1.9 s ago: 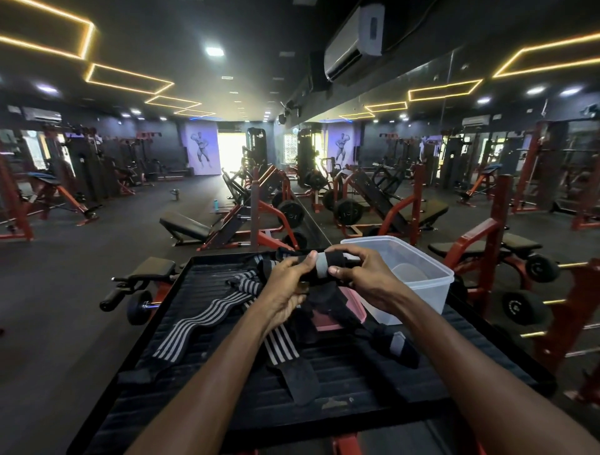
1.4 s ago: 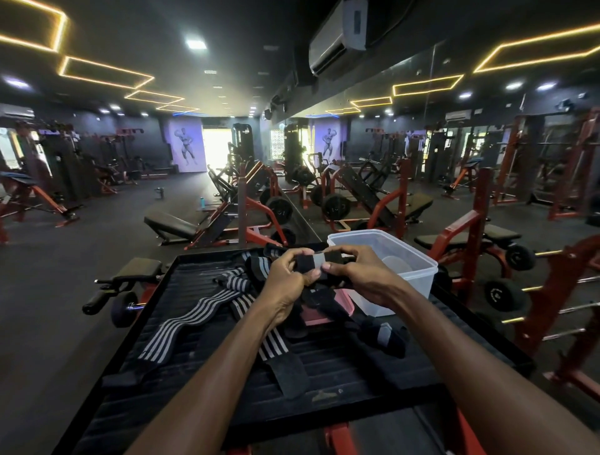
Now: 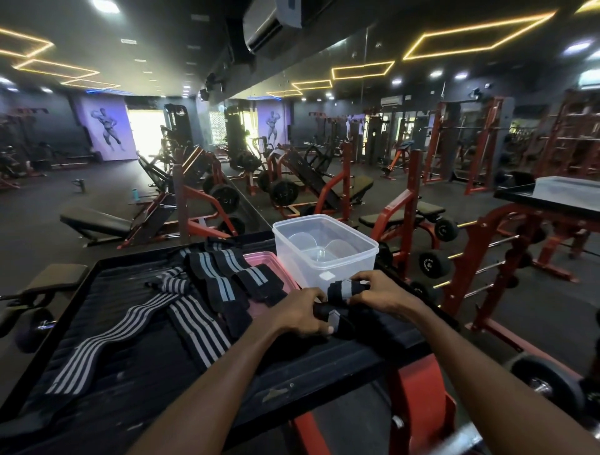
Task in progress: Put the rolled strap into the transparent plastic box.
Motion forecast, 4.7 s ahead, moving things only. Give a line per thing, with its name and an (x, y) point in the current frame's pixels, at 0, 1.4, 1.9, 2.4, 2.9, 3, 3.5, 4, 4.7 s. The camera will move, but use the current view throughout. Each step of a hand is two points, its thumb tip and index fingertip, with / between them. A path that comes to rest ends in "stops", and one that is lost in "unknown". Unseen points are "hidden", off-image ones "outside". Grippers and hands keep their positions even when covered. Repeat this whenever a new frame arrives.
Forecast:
rolled black strap with grey band: (347, 291) (371, 273) (372, 289) (371, 289) (374, 282) (374, 282) (381, 264) (331, 230) (294, 233)
second rolled black strap with grey band: (335, 321) (356, 319) (362, 317) (369, 319) (367, 316) (366, 316) (360, 324) stops
left hand: (332, 330)/(325, 301) (354, 326)/(353, 295) (354, 329)/(355, 300) (358, 326)/(364, 298) (361, 327)/(367, 295) (362, 329)/(368, 293) (359, 284)/(351, 266) (312, 253)/(306, 246) (299, 244)/(285, 238)
right hand: (349, 305)/(346, 292) (362, 290)/(364, 273) (361, 303)/(373, 282) (360, 301)/(372, 283) (366, 290)/(377, 280) (368, 289)/(376, 280) (370, 251)/(375, 250) (323, 224)/(321, 222) (291, 248)/(294, 238)

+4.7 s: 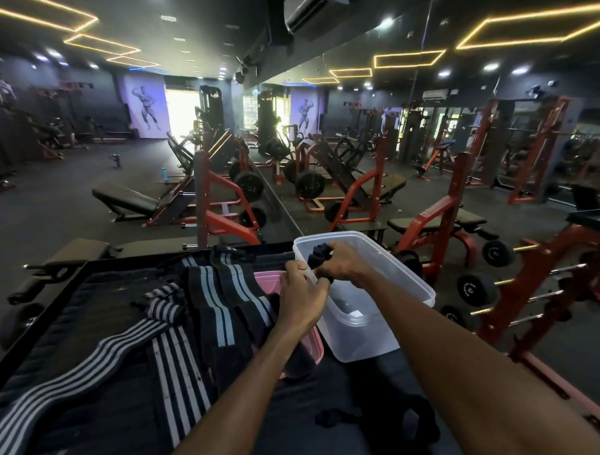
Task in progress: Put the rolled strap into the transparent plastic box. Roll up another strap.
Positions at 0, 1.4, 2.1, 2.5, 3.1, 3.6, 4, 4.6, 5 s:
second rolled black strap with grey band: (412, 419) (415, 428) (375, 283) (365, 268) (364, 260) (342, 264) (327, 266) stops
left hand: (327, 278)/(308, 266) (334, 296)/(319, 282) (337, 252)/(366, 280) (351, 270)/(356, 273) (349, 265)/(354, 264) (309, 257)/(315, 257) (307, 263)/(313, 262) (286, 244)/(289, 243) (228, 285)/(231, 293)
right hand: (315, 276)/(320, 262) outside/(414, 429) (364, 284)/(360, 269) (372, 268)/(357, 254) (356, 258)/(354, 251) (337, 260)/(335, 254) (321, 267)/(324, 255) (329, 246)/(323, 229) (263, 276)/(255, 277)

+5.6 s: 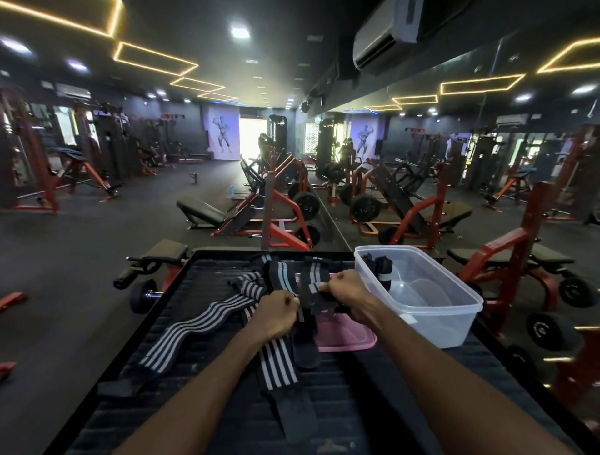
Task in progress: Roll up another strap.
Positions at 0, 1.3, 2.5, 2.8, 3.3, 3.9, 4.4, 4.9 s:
black strap with two blue-grey stripes: (317, 284) (323, 319) (314, 364) (316, 370) (311, 360) (297, 380) (278, 419) (269, 425)
second black strap with two blue-grey stripes: (293, 305) (295, 342) (276, 317) (316, 386) stops
left hand: (294, 299)/(295, 310) (283, 330)/(290, 330) (294, 342)/(284, 347) (292, 331)/(292, 332) (309, 319)/(326, 325) (298, 371)/(315, 376) (274, 328)/(282, 333) (259, 349)/(271, 359)
right hand: (321, 291)/(322, 288) (314, 318)/(309, 317) (321, 304)/(326, 292) (308, 298)/(317, 279) (318, 284)/(321, 295) (303, 296)/(302, 300) (273, 324)/(269, 319) (272, 316)/(272, 322)

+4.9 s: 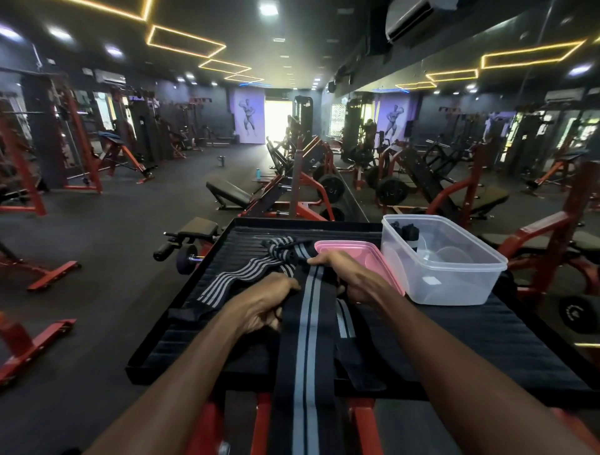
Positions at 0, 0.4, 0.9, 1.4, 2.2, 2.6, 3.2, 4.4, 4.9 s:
black strap with two blue-grey stripes: (308, 347) (310, 344) (321, 332) (319, 329) (316, 333) (319, 334) (317, 331) (314, 330) (311, 332)
left hand: (298, 289)/(309, 297) (304, 256)/(305, 262) (311, 258)/(312, 266) (317, 255)/(314, 265) (310, 261)/(308, 262) (312, 262)/(313, 259) (311, 253)/(313, 259) (311, 260)/(315, 259) (310, 256)/(319, 270)
right hand: (310, 265)/(309, 269) (305, 261)/(307, 265) (317, 266)/(320, 264) (321, 260)/(323, 265) (317, 268)/(311, 257) (318, 262)/(316, 260) (317, 265)/(315, 256) (319, 261)/(317, 261) (322, 270)/(318, 264)

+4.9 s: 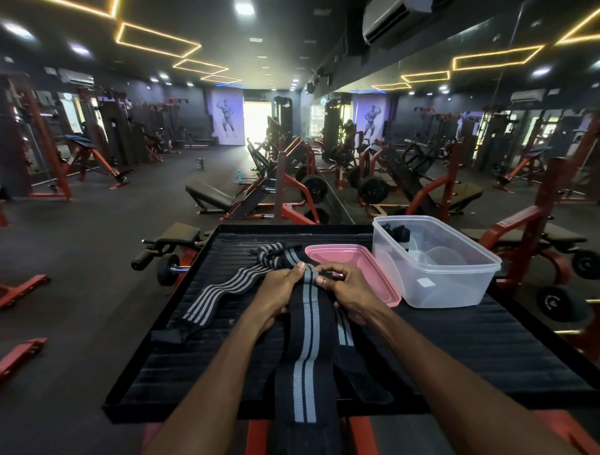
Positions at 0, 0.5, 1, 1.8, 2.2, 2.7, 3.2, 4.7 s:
black strap with two blue-grey stripes: (308, 345) (307, 346) (304, 342) (307, 348) (308, 335) (315, 330) (323, 310) (386, 268)
left hand: (304, 264)/(313, 278) (302, 276)/(307, 276) (297, 280)/(304, 280) (302, 268)/(307, 285) (291, 263)/(321, 290) (313, 254)/(313, 266) (326, 249)/(328, 255) (379, 219)/(386, 228)
right hand: (317, 278)/(313, 272) (312, 279)/(311, 278) (311, 280)/(310, 279) (317, 282)/(317, 282) (321, 270)/(319, 269) (324, 264)/(326, 259) (339, 260)/(334, 255) (410, 217)/(397, 224)

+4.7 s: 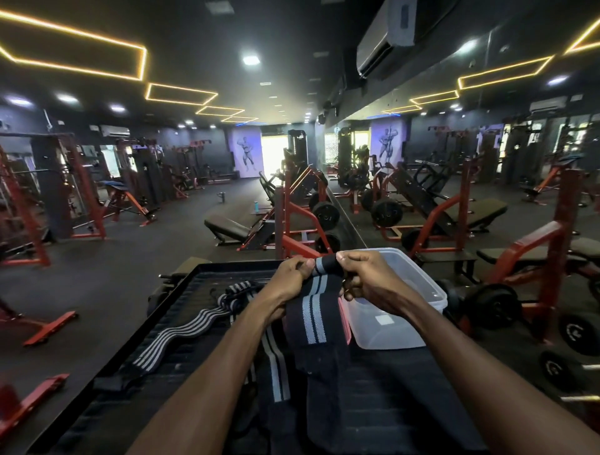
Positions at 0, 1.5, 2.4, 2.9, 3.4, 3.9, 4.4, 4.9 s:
black strap with two blue-grey stripes: (317, 310) (347, 279) (324, 253) (337, 246) (332, 257) (315, 259) (302, 253) (300, 266)
left hand: (312, 260)/(320, 268) (340, 248)/(343, 252) (319, 255)/(323, 245) (330, 241)/(334, 244) (328, 254)/(330, 252) (315, 257)/(315, 255) (302, 264)/(300, 248) (295, 272)/(298, 261)
right hand: (337, 257)/(327, 264) (352, 258)/(349, 245) (328, 251)/(330, 257) (344, 259)/(336, 236) (336, 264)/(332, 246) (318, 261)/(317, 254) (306, 262)/(303, 250) (303, 275)/(300, 261)

